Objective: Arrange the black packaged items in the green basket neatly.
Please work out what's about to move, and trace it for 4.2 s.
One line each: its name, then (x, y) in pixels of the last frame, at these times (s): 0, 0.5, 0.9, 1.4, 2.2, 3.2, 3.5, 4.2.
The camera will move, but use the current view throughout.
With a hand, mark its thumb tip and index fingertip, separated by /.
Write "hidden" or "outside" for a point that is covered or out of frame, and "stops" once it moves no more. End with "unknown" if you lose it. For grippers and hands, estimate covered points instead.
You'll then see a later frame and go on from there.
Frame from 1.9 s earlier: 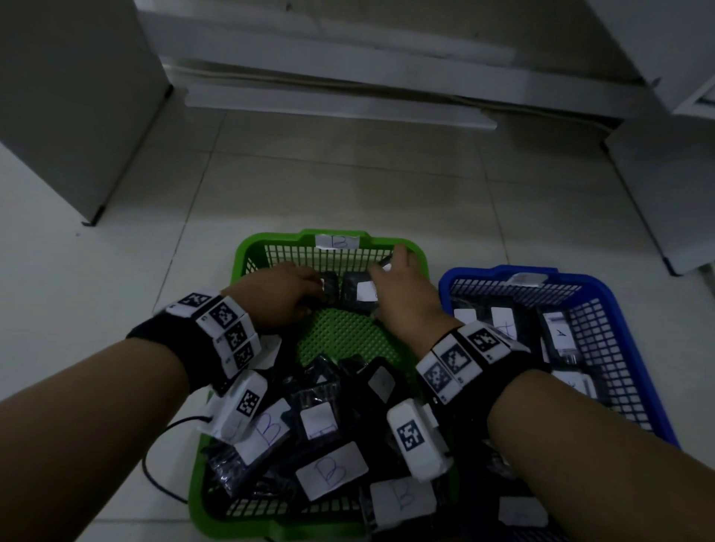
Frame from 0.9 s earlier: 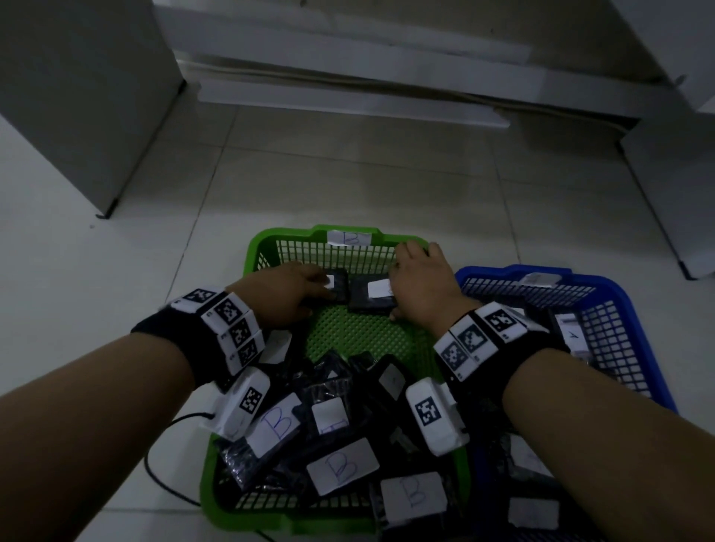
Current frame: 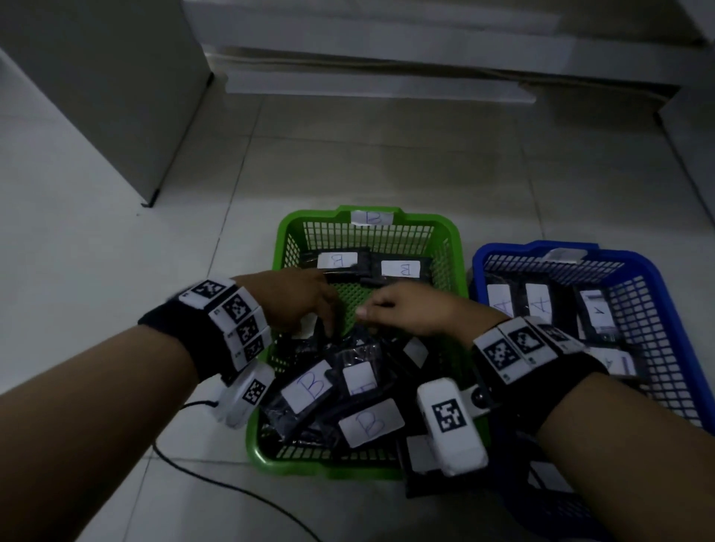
black packet with barcode B label: hidden (342, 332) (342, 332) (342, 332) (338, 334) (336, 260) (342, 260) (336, 264)
black packet with B label: (304, 326) (336, 297) (347, 293) (346, 299) (339, 301) stops
black packet with B label: hidden (408, 293) (404, 269) (392, 300) stops
black packet with B label: hidden hidden hidden hidden (406, 351) (388, 265) (386, 261) (402, 262)
shiny black packet with B label: (359, 373) (359, 373) (359, 373) (359, 373) (359, 373) (359, 373) (359, 373) (345, 380)
left hand: (302, 328)/(330, 331) (337, 286)/(348, 273) (330, 292)/(360, 263) (327, 311)/(368, 307) (336, 337)/(353, 325) (314, 260)/(316, 248) (321, 273)/(333, 263) (351, 356)/(347, 340)
right hand: (355, 319)/(358, 323) (405, 251)/(400, 262) (412, 267)/(407, 242) (403, 307)/(390, 280) (420, 357)/(398, 343) (394, 279)/(387, 249) (408, 274)/(385, 256) (395, 345)/(412, 338)

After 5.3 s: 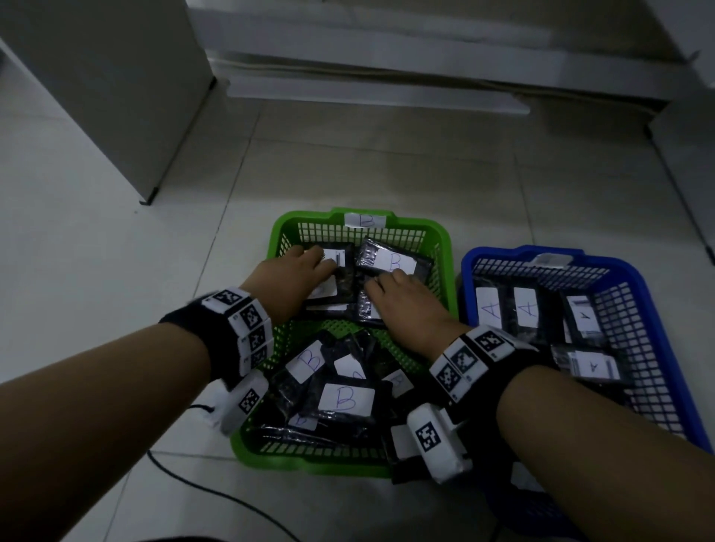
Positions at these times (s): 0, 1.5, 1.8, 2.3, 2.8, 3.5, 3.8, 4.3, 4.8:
black packet with B label: (304, 365) (304, 365) (305, 371) (328, 346) (345, 346) (345, 343) (347, 342) (340, 341) (340, 343)
shiny black packet with B label: (325, 288) (336, 300) (339, 318) stops
black packet with B label: hidden hidden (355, 358) (393, 336) (402, 332) (394, 349) (391, 349) (385, 344) (383, 337)
left hand: (303, 304)/(326, 268) (317, 308)/(344, 273) (318, 364)/(325, 329) (319, 327)/(331, 310) (326, 373)/(342, 313) (321, 372)/(340, 314) (325, 370)/(347, 312) (315, 354)/(343, 308) (315, 348)/(347, 311)
right hand: (392, 310)/(370, 281) (402, 277)/(376, 265) (339, 364)/(344, 341) (398, 316)/(386, 292) (419, 321)/(416, 308) (389, 365)/(378, 331) (387, 367)/(368, 337) (375, 367)/(384, 339) (376, 347)/(369, 318)

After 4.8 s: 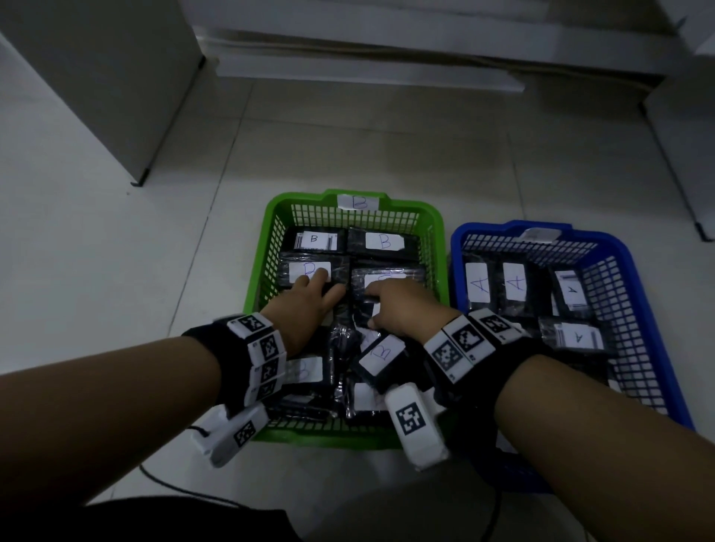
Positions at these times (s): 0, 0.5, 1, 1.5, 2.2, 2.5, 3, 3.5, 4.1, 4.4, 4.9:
black packet with B label: (331, 316) (323, 321) (313, 327) stops
black packet with small B label: (394, 349) (394, 349) (394, 349) (394, 349) (394, 349) (394, 349) (394, 349) (402, 319) (410, 285) (366, 320) (357, 325)
black packet with B label: (374, 312) (380, 322) (382, 261) (382, 252) (370, 245) (372, 258) (385, 318) (387, 316) (387, 323) hidden hidden
black packet with B label: (382, 355) (382, 355) (356, 291) (344, 263) (306, 256) (312, 262) (315, 266) (315, 266) (315, 266) (324, 284) (320, 282)
left hand: (308, 323)/(338, 287) (342, 336)/(346, 325) (317, 250)/(313, 242) (338, 267)/(319, 252) (301, 233)/(303, 214) (312, 260)/(319, 245) (351, 316)/(359, 289) (360, 333)/(378, 295) (356, 319)/(369, 291) (323, 313)/(325, 288) (308, 308)/(310, 249)
right hand: (367, 322)/(361, 294) (368, 322)/(374, 315) (366, 246)/(365, 244) (376, 235)/(369, 237) (382, 244)/(359, 204) (379, 264)/(363, 226) (376, 305)/(385, 279) (410, 403)/(412, 372) (407, 298)/(408, 280) (386, 321)/(379, 302) (383, 334)/(371, 302)

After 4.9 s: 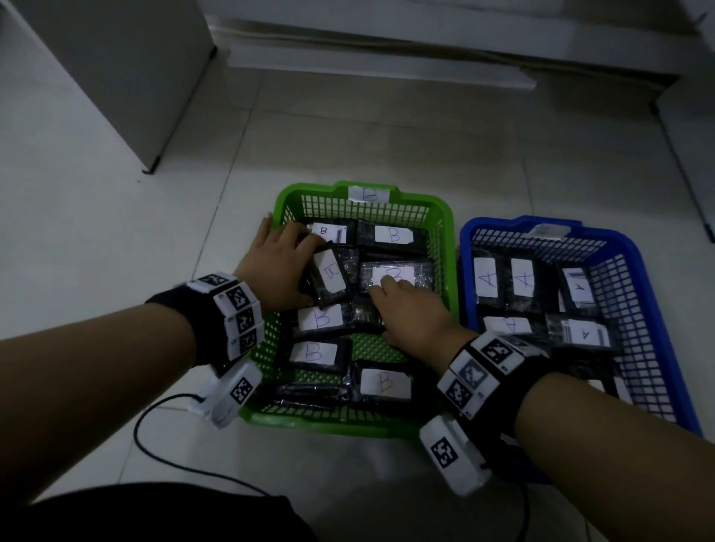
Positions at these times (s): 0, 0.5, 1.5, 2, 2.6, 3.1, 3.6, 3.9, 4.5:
black packet with small B label: (369, 313) (373, 314) (383, 319) stops
black packet with B label: (328, 273) (334, 272) hidden hidden (327, 291) (359, 266) (321, 270) stops
left hand: (317, 298)/(320, 239) (296, 268)/(315, 229) (285, 259)/(292, 245) (310, 277)/(306, 265) (314, 344)/(309, 264) (332, 320)/(315, 255) (305, 316)/(313, 308) (303, 335)/(309, 327) (313, 363)/(337, 359)
right hand: (390, 326)/(379, 294) (320, 300)/(349, 265) (346, 273)/(325, 253) (335, 262)/(334, 249) (332, 288)/(340, 264) (366, 268)/(369, 255) (327, 363)/(332, 338) (322, 356)/(325, 328) (387, 408)/(387, 368)

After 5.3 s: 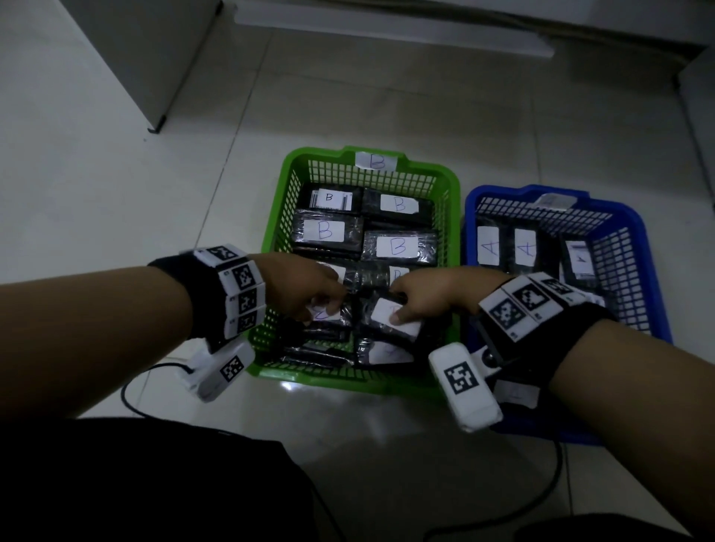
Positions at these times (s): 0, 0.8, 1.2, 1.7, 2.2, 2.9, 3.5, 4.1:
black packet with B label: (328, 313) (310, 303) stops
black packet with red B label: (394, 317) (384, 299) (322, 248) stops
black packet with small B label: (392, 276) (392, 276) (385, 266) (379, 257) (379, 287) (385, 298) (390, 306) (390, 306)
thin shiny black packet: (318, 355) (318, 355) (318, 355) (318, 355) (322, 353) (323, 342) (310, 347) (305, 344)
left hand: (309, 321)/(331, 310) (321, 294)/(324, 296) (293, 232)/(307, 217) (312, 273)/(322, 265) (303, 354)/(314, 342) (316, 309)/(327, 309) (301, 298)/(314, 305) (298, 305)/(314, 304)
right hand: (388, 325)/(394, 314) (378, 331)/(380, 281) (320, 286)/(332, 256) (380, 282)/(382, 255) (383, 312)/(377, 279) (344, 333)/(340, 327) (337, 368)/(332, 355) (320, 359)/(314, 335)

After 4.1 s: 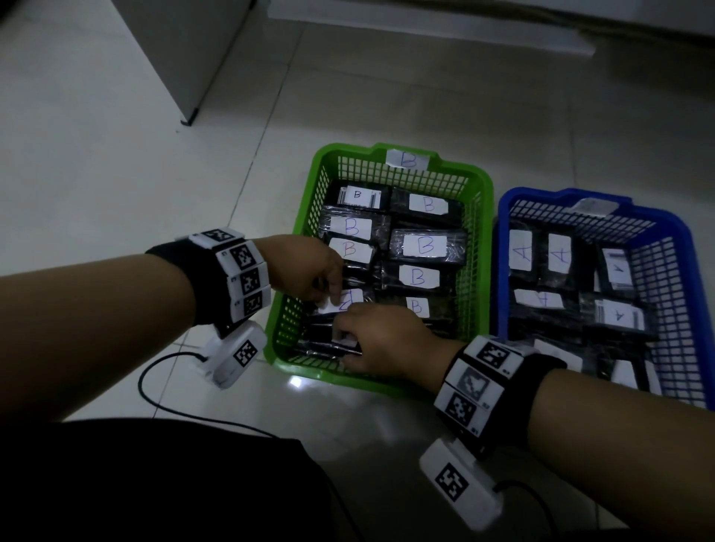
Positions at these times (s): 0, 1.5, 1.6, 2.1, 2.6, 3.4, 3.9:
thin shiny black packet: (328, 341) (357, 270) (358, 268) (362, 273) (361, 286) (347, 270) (347, 248)
left hand: (324, 302)/(339, 302) (336, 257)/(346, 246) (334, 256)/(349, 241) (332, 265)/(350, 248) (323, 292)/(336, 271) (311, 282)/(329, 277) (314, 250)/(322, 250)
right hand: (344, 357)/(338, 332) (377, 334)/(378, 321) (374, 333)/(371, 322) (377, 339)/(357, 324) (378, 281)/(378, 296) (354, 303)/(354, 290) (353, 271)/(354, 242)

